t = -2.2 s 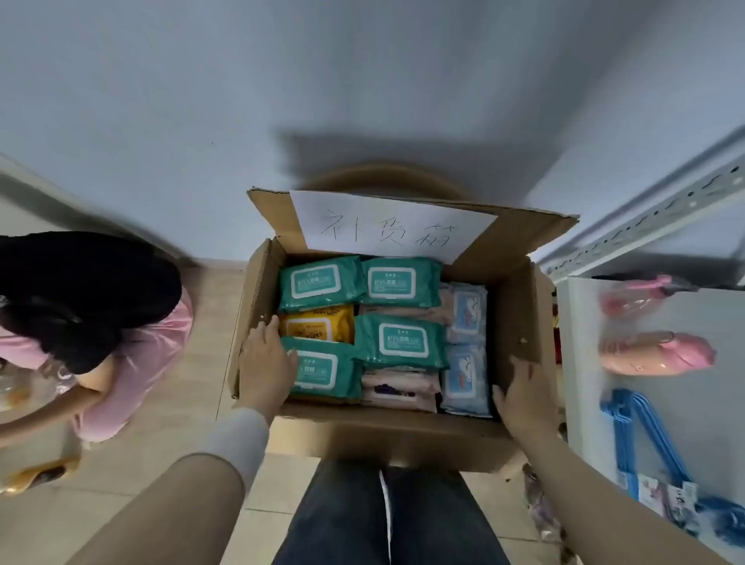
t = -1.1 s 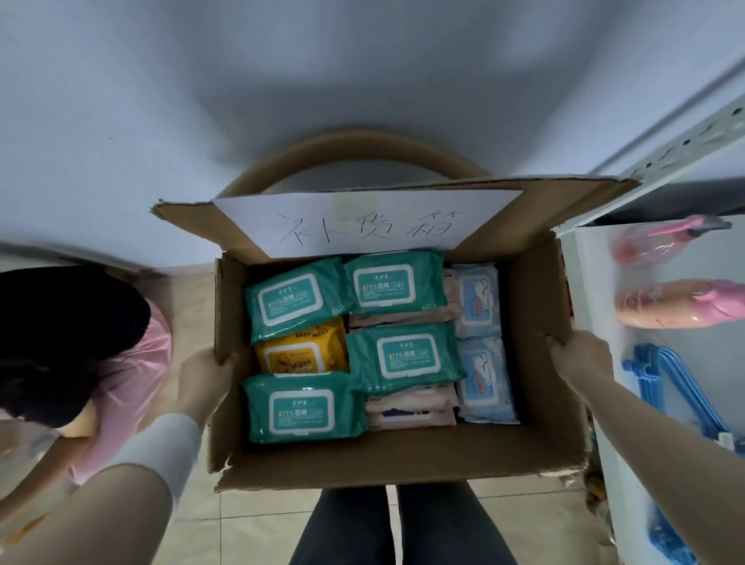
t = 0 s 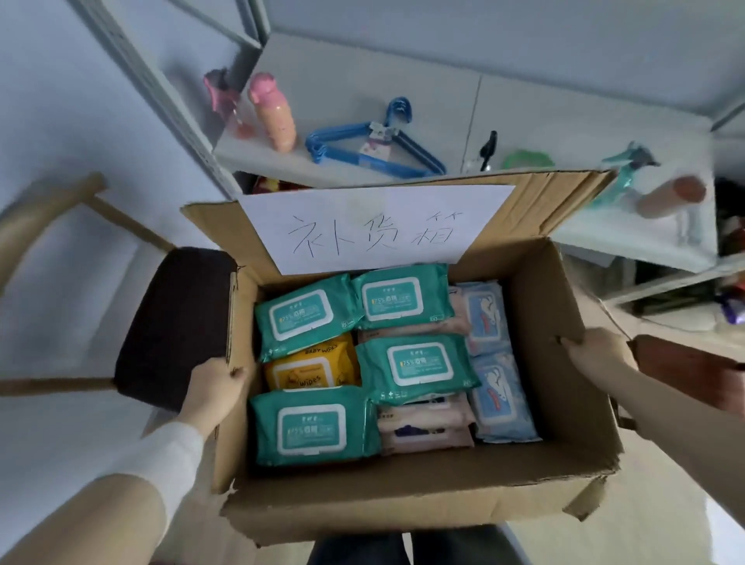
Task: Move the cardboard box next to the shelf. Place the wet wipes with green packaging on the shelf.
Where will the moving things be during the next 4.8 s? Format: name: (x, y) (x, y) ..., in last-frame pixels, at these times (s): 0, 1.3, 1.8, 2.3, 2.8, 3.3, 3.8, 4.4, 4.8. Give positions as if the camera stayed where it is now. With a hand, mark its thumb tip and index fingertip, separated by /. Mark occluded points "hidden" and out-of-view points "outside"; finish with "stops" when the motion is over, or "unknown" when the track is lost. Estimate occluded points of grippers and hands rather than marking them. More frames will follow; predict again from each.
cardboard box with paper label: (413, 361) outside outside outside (736, 408) (728, 412) stops
green wet wipes pack: (400, 296) (400, 296) (400, 296) (400, 296) (400, 296) (400, 296) outside outside outside
green wet wipes pack: (417, 366) (417, 366) (417, 366) (417, 366) (417, 366) (417, 366) (719, 411) (730, 414) outside
left hand: (245, 368)/(234, 381) (735, 266)/(713, 257) outside/(735, 284) outside/(731, 289) (737, 297)/(725, 290) outside outside outside outside
right hand: (562, 337)/(574, 349) outside outside outside outside/(744, 538) outside (731, 414)/(717, 447) (732, 422)/(733, 434) outside

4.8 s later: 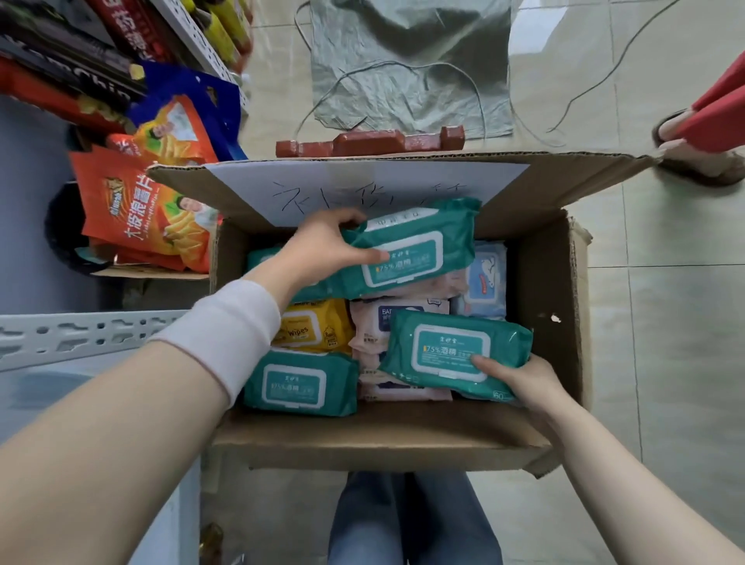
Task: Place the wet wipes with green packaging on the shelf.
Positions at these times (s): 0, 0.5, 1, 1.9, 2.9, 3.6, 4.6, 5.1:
green wet wipes pack: (405, 250) (334, 309) outside hidden hidden hidden hidden hidden
green wet wipes pack: (454, 354) (479, 360) (363, 371) hidden hidden hidden hidden hidden
left hand: (390, 253)/(373, 225) (216, 430)/(191, 373) unknown
right hand: (469, 359)/(480, 345) (539, 516)/(519, 430) unknown

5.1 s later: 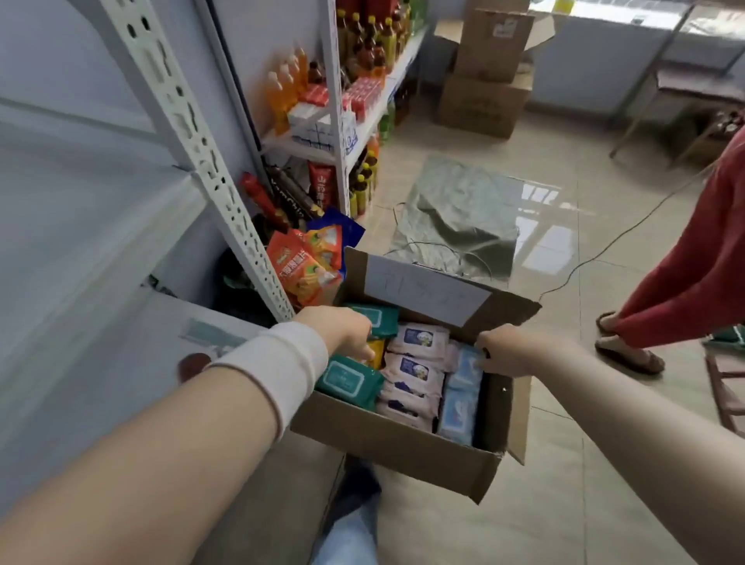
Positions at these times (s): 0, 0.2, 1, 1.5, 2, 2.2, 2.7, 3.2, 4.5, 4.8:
green wet wipes pack: (372, 319) (372, 319) (377, 327) (382, 326) (360, 327) (332, 323) outside outside outside outside
green wet wipes pack: (348, 381) (348, 381) (350, 380) (347, 372) (398, 385) (408, 395) (254, 371) outside outside outside
left hand: (375, 352)/(363, 331) (368, 340)/(357, 331) (360, 310)/(341, 322) (376, 313)/(368, 317) (348, 317)/(339, 312) (319, 314)/(302, 314) outside outside outside outside
right hand: (472, 360)/(484, 352) (443, 383)/(452, 376) (353, 387)/(369, 386) (350, 380)/(357, 379) (405, 398)/(409, 397) (421, 411)/(423, 407) (303, 375)/(302, 358) outside outside outside

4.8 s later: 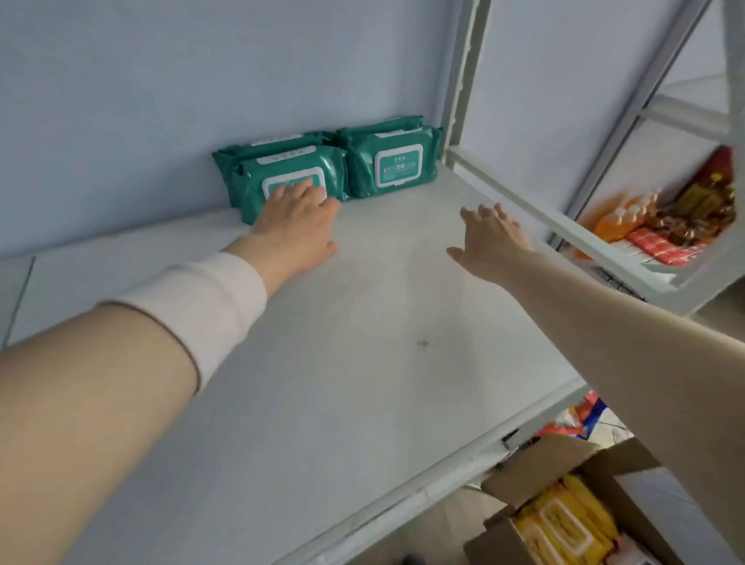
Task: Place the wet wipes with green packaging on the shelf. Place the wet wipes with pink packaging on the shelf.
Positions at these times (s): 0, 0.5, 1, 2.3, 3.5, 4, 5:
pink baby wipes pack: outside outside outside outside outside outside (37, 239)
pink baby wipes pack: outside outside outside outside outside (372, 492) (166, 203)
left hand: (337, 241)/(331, 201) (637, 444)/(591, 387) outside outside/(618, 530) outside outside outside
right hand: (447, 244)/(465, 209) (742, 485)/(729, 432) outside outside outside (431, 540)/(443, 473) (201, 221)/(200, 196)

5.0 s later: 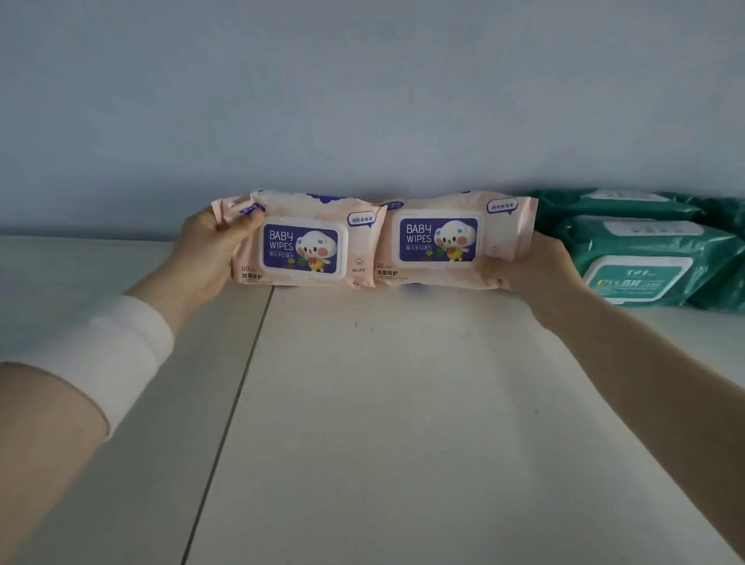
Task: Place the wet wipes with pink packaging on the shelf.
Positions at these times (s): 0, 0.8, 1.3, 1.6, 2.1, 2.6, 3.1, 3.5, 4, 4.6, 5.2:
pink baby wipes pack: (303, 242) (297, 229) (297, 223) (292, 201) stops
pink baby wipes pack: (448, 241) (445, 233) (438, 236) (443, 218) stops
left hand: (260, 214)/(271, 201) (263, 209)/(257, 191) (263, 220)/(210, 179) (354, 314)/(367, 238) unknown
right hand: (469, 272)/(479, 238) (477, 247)/(512, 228) (451, 273)/(507, 254) (487, 382)/(526, 324) unknown

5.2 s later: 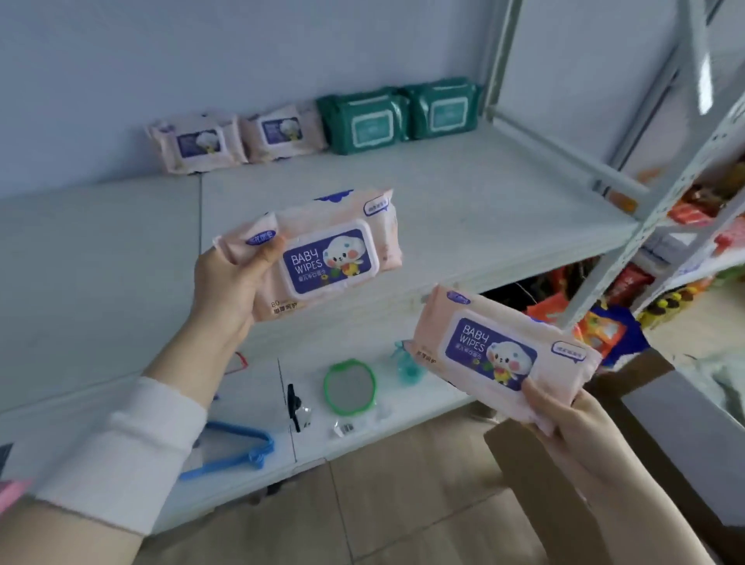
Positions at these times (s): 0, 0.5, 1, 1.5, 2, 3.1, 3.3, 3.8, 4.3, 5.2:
pink baby wipes pack: (320, 256) (194, 193) (203, 149) (205, 153) (184, 148) hidden hidden hidden hidden hidden
pink baby wipes pack: (498, 354) (319, 181) (293, 139) (287, 136) (265, 132) hidden hidden hidden hidden hidden
pink baby wipes pack: (632, 512) (632, 512) (632, 512) (632, 512) (632, 512) (632, 512) (632, 512) (618, 513) (612, 516) (708, 441)
pink baby wipes pack: (599, 521) (599, 521) (599, 521) (599, 521) (599, 521) (599, 521) (599, 521) (597, 521) (602, 521) (741, 561)
left hand: (282, 238)/(276, 231) (169, 186)/(165, 177) (184, 147)/(179, 138) (186, 157)/(162, 142) (273, 207)/(271, 184) (678, 492)/(663, 472) (651, 508)/(643, 487) (610, 489)/(625, 474) (614, 497)/(614, 488) (703, 423)/(693, 412)
right hand: (527, 381)/(514, 356) (352, 195)/(342, 181) (313, 147)/(320, 140) (312, 155)/(341, 135) (352, 217)/(365, 187) outside outside (600, 535)/(607, 557) (604, 532)/(605, 541) outside

